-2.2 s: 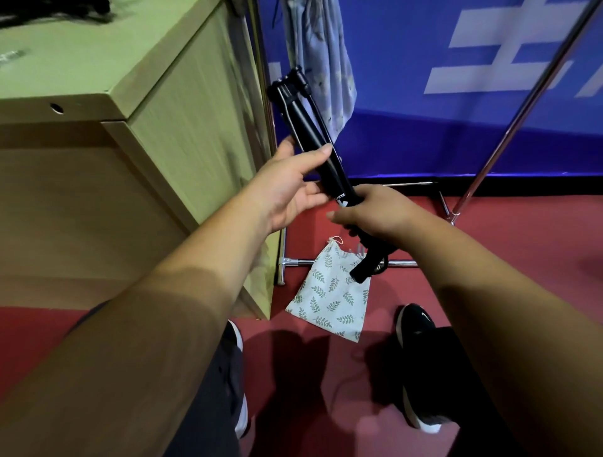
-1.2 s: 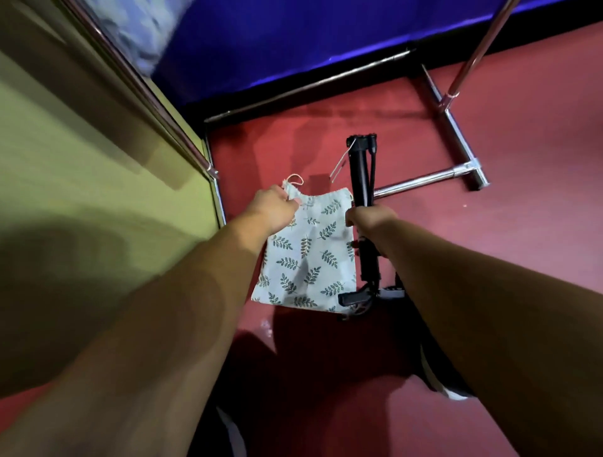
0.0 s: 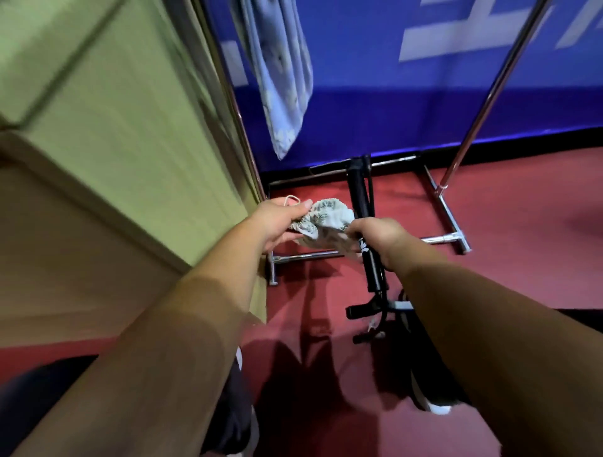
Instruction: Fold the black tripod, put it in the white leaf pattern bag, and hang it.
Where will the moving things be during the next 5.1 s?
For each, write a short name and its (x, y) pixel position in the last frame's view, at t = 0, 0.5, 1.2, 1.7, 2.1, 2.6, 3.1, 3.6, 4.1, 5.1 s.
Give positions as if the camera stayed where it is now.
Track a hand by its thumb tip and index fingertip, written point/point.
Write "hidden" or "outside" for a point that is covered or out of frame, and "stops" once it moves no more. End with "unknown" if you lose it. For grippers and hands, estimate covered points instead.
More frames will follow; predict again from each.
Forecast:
black hand pump (tripod-like): (367, 236) (400, 182) (359, 183) (392, 159) (408, 168) (423, 161) (415, 165) (418, 162) (430, 147) (408, 131)
white leaf pattern drawstring bag: (325, 226) (317, 235) (292, 252) (285, 277) (290, 279) (283, 301) (273, 300) (287, 269) (280, 259) (298, 266)
left hand: (313, 205)/(303, 208) (252, 197)/(256, 198) (262, 230)/(281, 215) (278, 222)/(273, 222) (283, 229)/(277, 240) (266, 260)/(284, 268) (256, 256)/(256, 272) (270, 210)/(274, 225) (279, 209)/(279, 218) (279, 224)/(291, 223)
right hand: (349, 236)/(352, 237) (361, 192)/(368, 176) (335, 200)/(334, 191) (362, 151)/(362, 158) (395, 137)/(397, 146) (410, 136)/(411, 144) (399, 139)/(399, 148) (402, 139)/(401, 148) (403, 135)/(404, 142) (377, 131)/(379, 138)

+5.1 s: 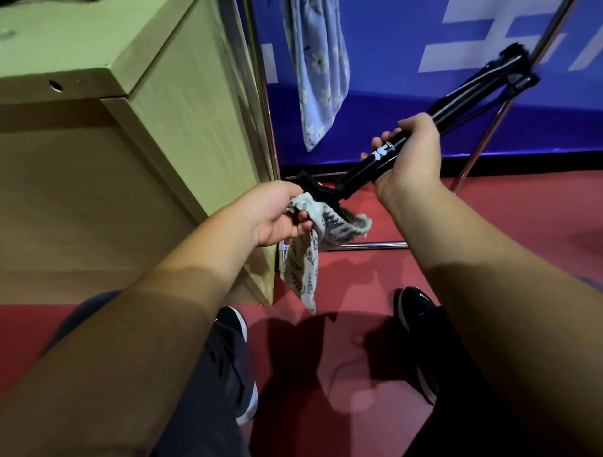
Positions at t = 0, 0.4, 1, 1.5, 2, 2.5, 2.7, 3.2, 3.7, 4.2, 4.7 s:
black hand pump (tripod-like): (419, 130) (380, 112) (326, 158) (331, 182) (333, 173) (342, 180) (336, 175) (312, 210) (319, 214) (308, 215) (319, 209)
white leaf pattern drawstring bag: (313, 240) (321, 223) (314, 236) (304, 238) (298, 220) (312, 225) (311, 218) (310, 238) (317, 240) (331, 249) (339, 247)
left hand: (300, 203)/(311, 203) (298, 183)/(304, 186) (305, 175)/(314, 173) (319, 158)/(325, 173) (302, 133)/(305, 159) (302, 136)/(301, 179) (286, 130)/(291, 172) (276, 133)/(277, 175) (277, 130)/(285, 170) (273, 152)/(280, 164) (301, 171)/(304, 143)
right hand: (393, 128)/(394, 134) (353, 127)/(356, 126) (311, 173)/(309, 186) (339, 220)/(329, 224) (330, 228)/(320, 235) (368, 191)/(357, 194) (356, 176)/(360, 182) (383, 178)/(388, 191) (372, 195)/(378, 213) (363, 181)/(350, 184) (356, 158)/(356, 172)

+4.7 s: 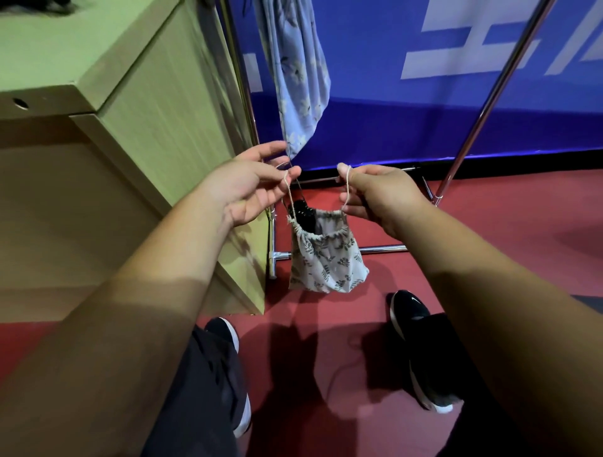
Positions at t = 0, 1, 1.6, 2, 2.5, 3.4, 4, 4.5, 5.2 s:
black hand pump (tripod-like): (303, 218) (308, 202) (304, 202) (312, 210) (317, 209) (313, 220) (323, 219) (324, 222) (341, 247)
white leaf pattern drawstring bag: (325, 256) (318, 237) (321, 249) (324, 251) (330, 261) (329, 265) (325, 252) (330, 251) (344, 297)
left hand: (284, 181)/(286, 152) (273, 113)/(307, 175) (265, 99)/(263, 161) (255, 106)/(276, 174) (261, 95)/(248, 163) (290, 123)/(274, 182) (318, 152)/(315, 165) (328, 156)/(325, 162) (321, 185)/(331, 175)
right hand: (339, 166)/(340, 180) (354, 133)/(344, 179) (382, 145)/(388, 165) (385, 125)/(379, 170) (352, 139)/(378, 180) (346, 135)/(373, 180) (327, 143)/(340, 182) (334, 158)/(323, 168) (333, 186)/(322, 192)

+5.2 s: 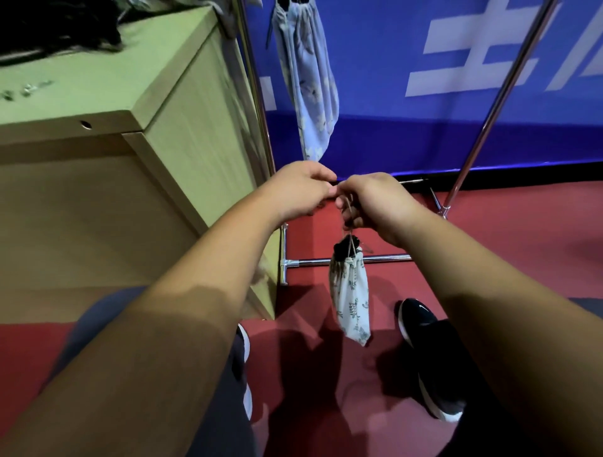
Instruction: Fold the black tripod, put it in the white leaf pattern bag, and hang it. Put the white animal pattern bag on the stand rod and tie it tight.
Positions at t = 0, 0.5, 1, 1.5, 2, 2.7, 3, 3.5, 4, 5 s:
black hand pump (tripod-like): (347, 249) (359, 267) (363, 269) (365, 150) (371, 25) outside outside (349, 3) outside outside
white leaf pattern drawstring bag: (350, 294) (359, 296) (358, 308) (359, 234) (356, 156) (346, 83) (336, 89) (345, 116) (347, 107) (347, 107)
left hand: (328, 193)/(337, 183) (347, 215)/(357, 218) (366, 195)/(350, 217) outside outside outside outside outside outside outside
right hand: (339, 193)/(329, 198) (359, 201)/(359, 216) (390, 199)/(391, 204) outside outside outside outside outside outside outside

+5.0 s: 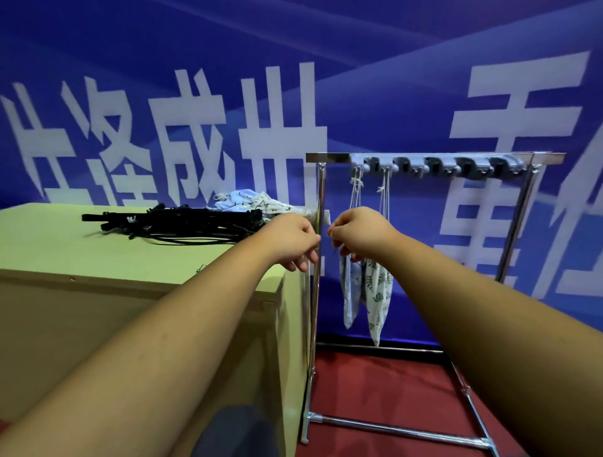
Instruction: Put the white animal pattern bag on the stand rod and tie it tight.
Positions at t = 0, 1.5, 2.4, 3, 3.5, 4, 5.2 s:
white animal pattern drawstring bag: (278, 207) (300, 209) (313, 214) (355, 257) (352, 309) (310, 320) (205, 341)
left hand: (315, 236)/(313, 247) (288, 217)/(284, 207) (330, 156)/(330, 162) (352, 217)/(358, 216) (302, 280)/(320, 273) (269, 292)/(271, 297) (191, 290)/(194, 296)
right hand: (336, 230)/(333, 239) (302, 227)/(296, 223) (327, 150)/(319, 181) (370, 220)/(358, 222) (381, 246)/(381, 248) (328, 253)/(329, 257) (228, 267)/(229, 260)

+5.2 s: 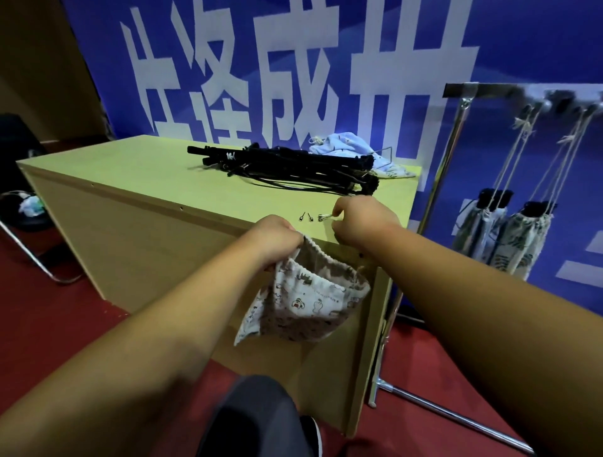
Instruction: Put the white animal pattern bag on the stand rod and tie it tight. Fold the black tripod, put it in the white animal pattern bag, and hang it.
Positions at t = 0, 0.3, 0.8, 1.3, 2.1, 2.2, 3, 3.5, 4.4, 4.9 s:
white animal pattern drawstring bag: (306, 297) (297, 296) (310, 305) (356, 325) (481, 446) (477, 452) (444, 447) (444, 447) (444, 447) hidden
left hand: (297, 239)/(298, 247) (297, 240)/(295, 250) (320, 247)/(306, 262) (363, 252)/(357, 264) (464, 390)/(450, 388) (456, 397)/(446, 395) (429, 374)/(419, 377) (457, 313)/(456, 323) (340, 177)/(345, 179) (318, 163)/(313, 162)
right hand: (337, 219)/(337, 212) (316, 217)/(319, 215) (329, 216)/(334, 225) (380, 270)/(383, 280) (505, 419)/(475, 381) (509, 431)/(475, 397) (478, 396)/(460, 388) (484, 294)/(466, 296) (377, 166)/(367, 170) (340, 161)/(339, 155)

